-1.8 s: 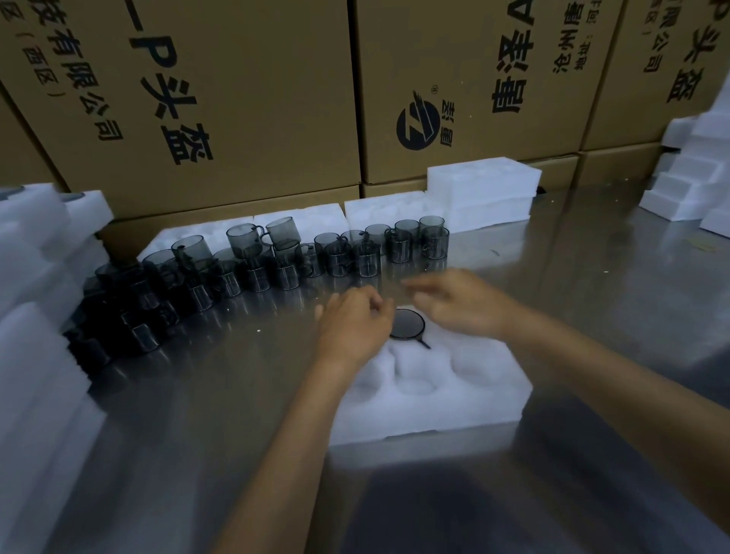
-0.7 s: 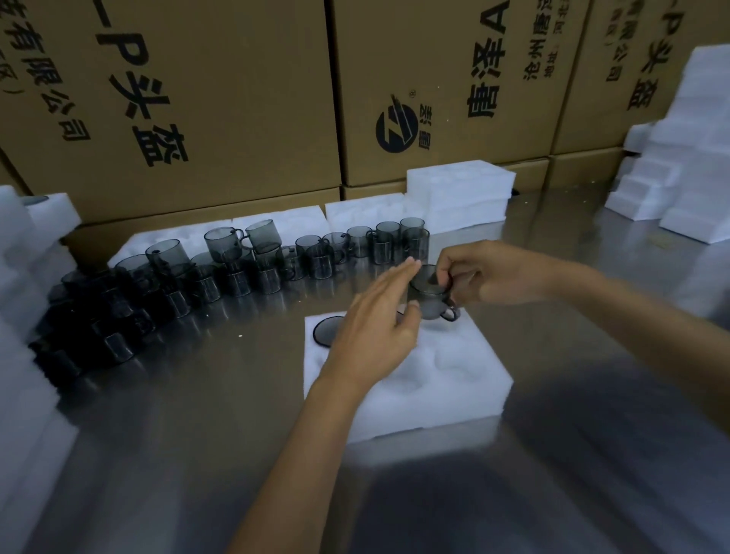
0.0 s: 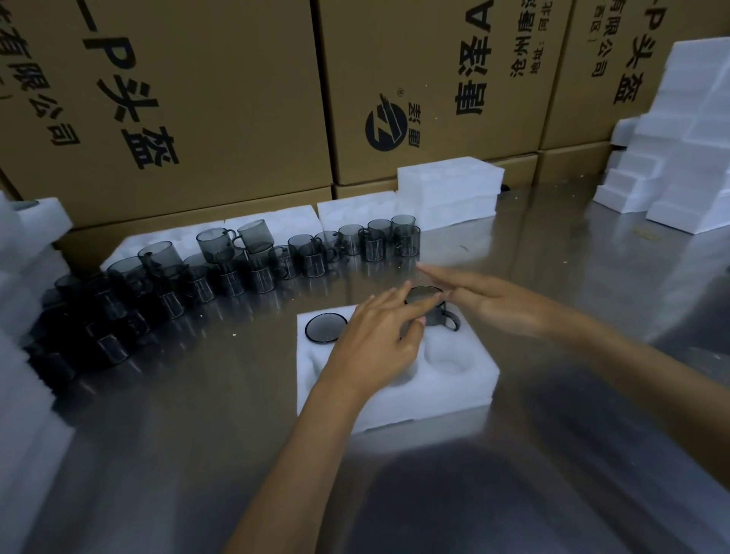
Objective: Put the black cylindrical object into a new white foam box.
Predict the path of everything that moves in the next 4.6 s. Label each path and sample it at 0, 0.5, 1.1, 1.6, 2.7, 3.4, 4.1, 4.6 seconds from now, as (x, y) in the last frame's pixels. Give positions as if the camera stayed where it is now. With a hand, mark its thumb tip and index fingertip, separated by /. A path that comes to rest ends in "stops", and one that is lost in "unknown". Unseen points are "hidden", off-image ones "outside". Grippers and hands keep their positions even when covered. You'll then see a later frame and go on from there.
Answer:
smoky black glass mug: (427, 306) (423, 311) (413, 314) stops
smoky black glass mug: (407, 242) (407, 242) (407, 242) (428, 252) (426, 351) (425, 363) stops
smoky black glass mug: (255, 236) (255, 236) (255, 236) (255, 236) (255, 236) (255, 236) (260, 234) (306, 247)
left hand: (419, 316)/(441, 288) (421, 326)/(440, 307) (397, 289)/(400, 304) (398, 289)/(396, 310) (406, 338)/(418, 321) (398, 340)/(414, 325) (257, 239)/(253, 229) (301, 256)/(302, 255)
right hand: (441, 289)/(413, 267) (439, 315)/(416, 297) (416, 246)/(411, 229) (426, 252)/(429, 243) (407, 381)/(421, 322) (439, 327)/(418, 313) (427, 292)/(436, 292) (424, 291)/(426, 297)

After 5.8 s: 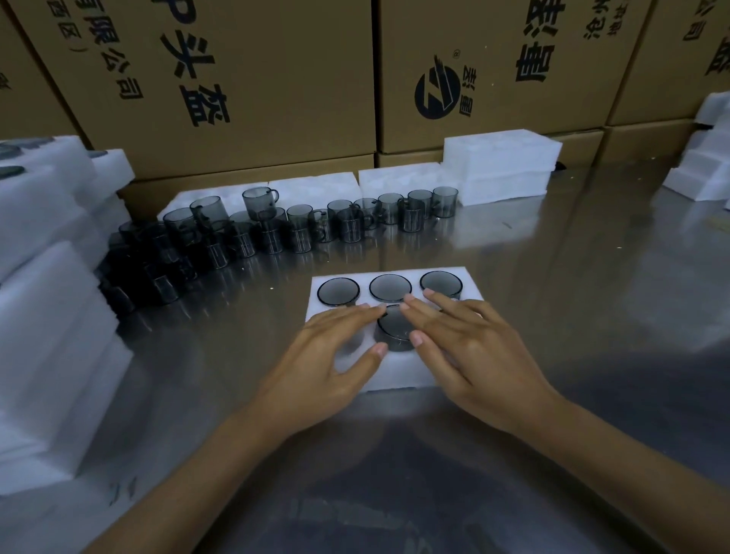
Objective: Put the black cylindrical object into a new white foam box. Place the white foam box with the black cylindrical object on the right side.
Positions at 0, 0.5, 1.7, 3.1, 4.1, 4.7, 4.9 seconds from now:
white foam tray: (394, 334) (394, 334) (394, 334) (394, 334) (402, 331) (609, 263) (629, 252)
smoky black glass mug: (338, 291) (338, 291) (338, 291) (338, 291) (337, 292) (571, 221) (598, 210)
smoky black glass mug: (390, 288) (390, 288) (390, 288) (390, 288) (389, 287) (615, 239) (643, 231)
smoky black glass mug: (440, 283) (440, 283) (440, 283) (440, 283) (441, 285) (663, 263) (685, 259)
smoky black glass mug: (455, 329) (455, 329) (455, 329) (455, 329) (462, 327) (634, 280) (642, 268)
smoky black glass mug: (259, 203) (259, 203) (297, 238) (334, 331) (337, 336) (536, 232) (560, 220)
left hand: (382, 343)/(384, 307) (330, 253)/(338, 234) (316, 243)/(303, 245) (319, 333)/(328, 299) (333, 340)/(320, 315) (355, 278)/(363, 276) (362, 269)/(367, 270)
right hand: (418, 337)/(405, 312) (388, 261)/(381, 257) (340, 255)/(341, 235) (343, 349)/(324, 293) (345, 391)/(342, 294) (521, 269)/(561, 232) (536, 252)/(593, 221)

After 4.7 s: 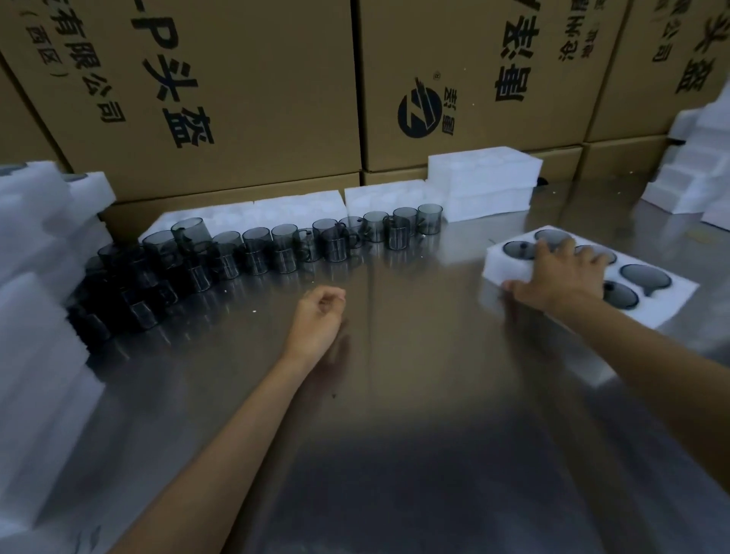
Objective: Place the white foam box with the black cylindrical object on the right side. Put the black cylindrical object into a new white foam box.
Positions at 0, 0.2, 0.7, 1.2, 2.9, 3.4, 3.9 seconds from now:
white foam tray: (591, 280) (610, 268) (543, 263) stops
white foam tray: (484, 170) (484, 170) (484, 170) (467, 131) (360, 349) stops
smoky black glass mug: (553, 238) (580, 227) hidden hidden hidden hidden (552, 228)
smoky black glass mug: (597, 255) (624, 247) hidden hidden hidden hidden (580, 245)
smoky black glass mug: (646, 276) (666, 272) hidden hidden hidden hidden hidden
smoky black glass mug: (617, 295) (626, 283) hidden hidden hidden hidden (583, 276)
smoky black glass mug: (519, 249) (543, 236) hidden hidden hidden (539, 237) (539, 237)
smoky black glass mug: (161, 249) (161, 249) (161, 249) (161, 249) (159, 246) (154, 228) (323, 259)
smoky black glass mug: hidden hidden hidden hidden (147, 263) (178, 216) (347, 251)
left hand: (340, 298)/(348, 296) (347, 289)/(353, 290) (355, 264)/(350, 264) (354, 263)/(351, 264) unknown
right hand: (506, 286)/(545, 247) (521, 267)/(576, 236) (453, 199)/(461, 158) (453, 166)/(459, 152) (156, 278)/(141, 262) (178, 252)/(177, 242) (336, 273)/(336, 275)

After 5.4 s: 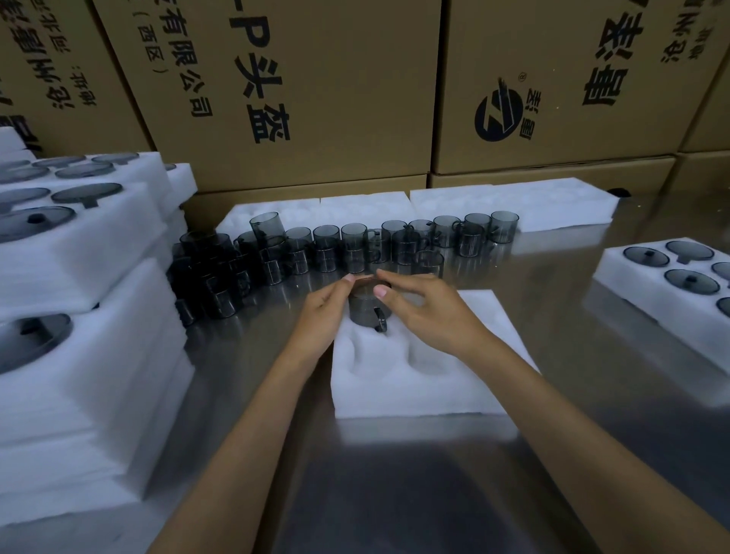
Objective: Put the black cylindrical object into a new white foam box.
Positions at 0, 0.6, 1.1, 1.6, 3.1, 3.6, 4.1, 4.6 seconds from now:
smoky black glass mug: (367, 303) (369, 310) (371, 318) stops
smoky black glass mug: (429, 265) (429, 265) (426, 271) (434, 268) (425, 316) stops
smoky black glass mug: (407, 247) (407, 247) (407, 247) (407, 247) (407, 247) (419, 256) (493, 294) (485, 308)
left hand: (355, 275)/(375, 278) (363, 303)/(360, 275) (362, 310)/(368, 296) (379, 273)/(387, 249) (409, 307)/(419, 297) (408, 307)/(419, 296) (449, 286)/(450, 260) (471, 306)/(469, 289)
right hand: (377, 287)/(375, 270) (382, 301)/(368, 285) (429, 261)/(420, 248) (430, 274)/(440, 276) (432, 260)/(419, 235) (415, 263)/(419, 257) (464, 283)/(481, 272) (482, 299)/(483, 293)

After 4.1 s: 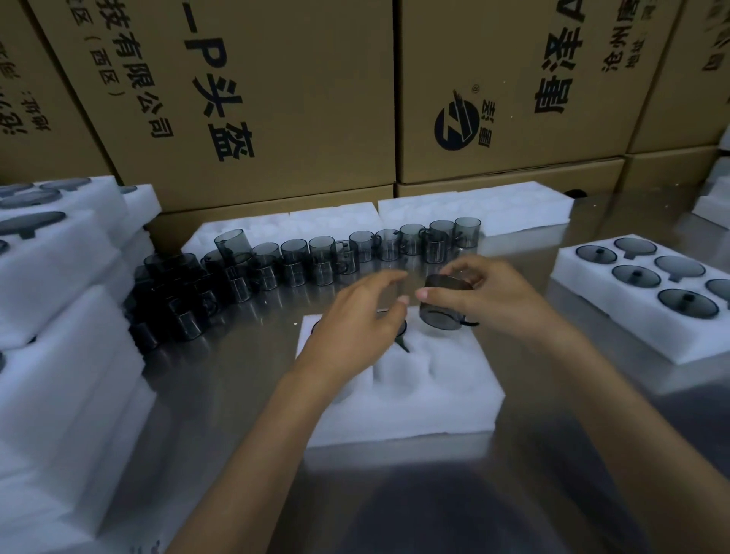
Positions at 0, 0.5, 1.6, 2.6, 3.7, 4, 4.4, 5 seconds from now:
smoky black glass mug: (444, 302) (442, 314) (438, 323) stops
smoky black glass mug: (233, 246) (233, 246) (233, 246) (303, 291) (330, 384) stops
smoky black glass mug: hidden hidden (187, 319) (187, 319) (187, 319) (179, 317) (240, 309) (389, 346)
left hand: (405, 295)/(406, 269) (430, 313)/(428, 296) (322, 264)/(318, 234) (326, 312)/(303, 260) (272, 335)/(279, 308) (214, 321)/(186, 306) (253, 305)/(247, 306) (373, 322)/(367, 275)
right hand: (418, 292)/(436, 279) (439, 305)/(441, 299) (456, 285)/(448, 289) (448, 277)/(441, 281) (326, 386)/(318, 362) (331, 315)/(327, 324) (357, 300)/(342, 297) (387, 352)/(378, 287)

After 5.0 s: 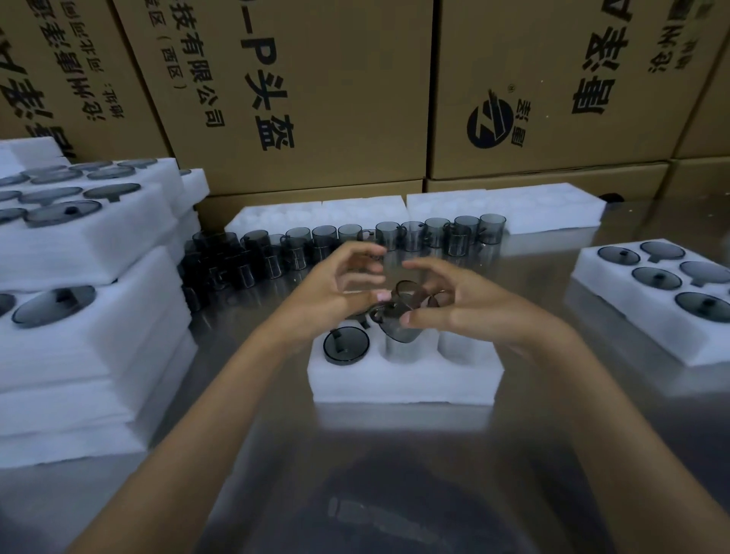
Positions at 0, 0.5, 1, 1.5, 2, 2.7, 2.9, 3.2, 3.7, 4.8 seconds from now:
smoky black glass mug: (399, 316) (401, 335) (402, 338) (406, 346) stops
smoky black glass mug: hidden hidden (194, 292) (194, 292) (200, 302) (415, 262) (446, 264) (479, 303) (486, 323) (470, 342)
left hand: (387, 294)/(385, 254) (387, 304)/(402, 298) (389, 313)/(401, 303) (352, 264)/(329, 242) (255, 294)/(217, 266) (402, 290)/(416, 264) (431, 296)/(440, 271) (469, 315)/(483, 274) (488, 351)/(469, 283) (442, 333)/(431, 281)
right hand: (397, 321)/(394, 265) (364, 332)/(410, 319) (407, 312)/(413, 286) (409, 289)/(424, 266) (414, 269)/(420, 267) (414, 261)/(412, 236) (442, 265)/(436, 234) (447, 299)/(439, 283) (464, 339)/(430, 305) (462, 329)/(453, 288)

